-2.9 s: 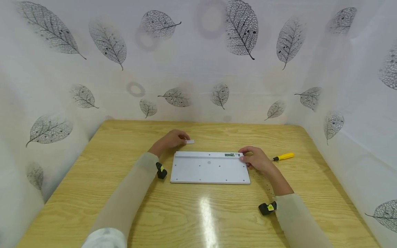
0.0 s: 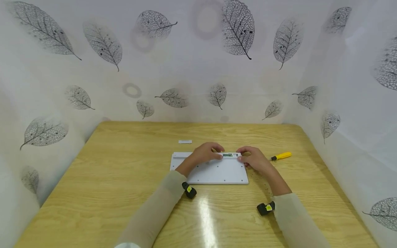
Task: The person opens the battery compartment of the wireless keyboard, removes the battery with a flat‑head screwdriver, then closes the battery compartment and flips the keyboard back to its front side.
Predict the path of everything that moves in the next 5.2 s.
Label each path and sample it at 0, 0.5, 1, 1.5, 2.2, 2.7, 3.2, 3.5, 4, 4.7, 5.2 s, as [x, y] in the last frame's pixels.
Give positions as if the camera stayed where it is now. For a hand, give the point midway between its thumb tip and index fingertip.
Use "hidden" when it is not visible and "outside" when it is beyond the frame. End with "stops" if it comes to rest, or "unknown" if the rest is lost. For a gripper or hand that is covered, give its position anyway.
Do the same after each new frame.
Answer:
yellow-handled flat-head screwdriver: [278, 157] [278, 157] [278, 157] [278, 157] [277, 158] [278, 159] [277, 159] [276, 158] [275, 157] [271, 153] [262, 149]
right hand: [237, 155] [238, 154] [253, 146] [280, 147] [285, 153] [284, 157] [285, 156] [285, 156] [285, 153] [282, 148] [271, 140]

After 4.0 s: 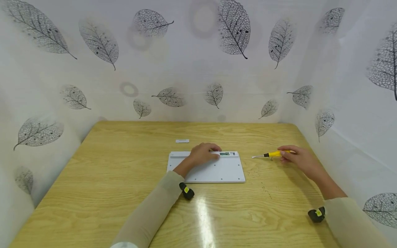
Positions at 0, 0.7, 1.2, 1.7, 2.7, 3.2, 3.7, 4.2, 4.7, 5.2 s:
yellow-handled flat-head screwdriver: [271, 154] [267, 150] [259, 146] [243, 142] [234, 142] [234, 142] [233, 141] [236, 141] [240, 143] [243, 144]
right hand: [281, 151] [277, 146] [267, 138] [252, 134] [240, 134] [240, 134] [236, 134] [243, 133] [251, 135] [253, 136]

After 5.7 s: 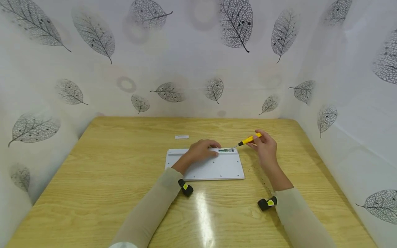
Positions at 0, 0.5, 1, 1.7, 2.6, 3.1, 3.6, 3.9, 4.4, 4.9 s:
yellow-handled flat-head screwdriver: [245, 141] [245, 141] [235, 143] [244, 140] [236, 141] [240, 139] [245, 142] [245, 143] [243, 141] [247, 136]
right hand: [254, 133] [254, 134] [247, 134] [253, 131] [238, 133] [245, 130] [254, 134] [255, 136] [252, 134] [258, 128]

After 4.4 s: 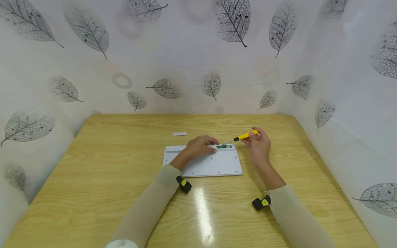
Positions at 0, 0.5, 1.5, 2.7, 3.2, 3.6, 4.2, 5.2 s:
yellow-handled flat-head screwdriver: [241, 137] [245, 133] [273, 141] [270, 150] stops
right hand: [250, 130] [256, 124] [279, 143] [274, 152] [272, 153] [272, 153] [265, 143] [232, 146]

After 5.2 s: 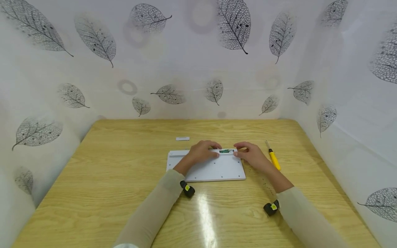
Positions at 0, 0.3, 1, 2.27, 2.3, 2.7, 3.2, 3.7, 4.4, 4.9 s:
green battery: [225, 151] [225, 151] [225, 151] [225, 151] [225, 151] [226, 147] [226, 144] [226, 147] [223, 149] [209, 145]

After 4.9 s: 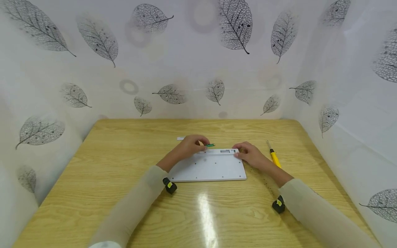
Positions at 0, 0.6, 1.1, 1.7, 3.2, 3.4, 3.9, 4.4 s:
green battery: [210, 145] [191, 135] [183, 131] [184, 133] [185, 132] [185, 132] [186, 133] hidden
left hand: [208, 147] [190, 137] [183, 132] [184, 133] [184, 133] [183, 132] [185, 131] [190, 136]

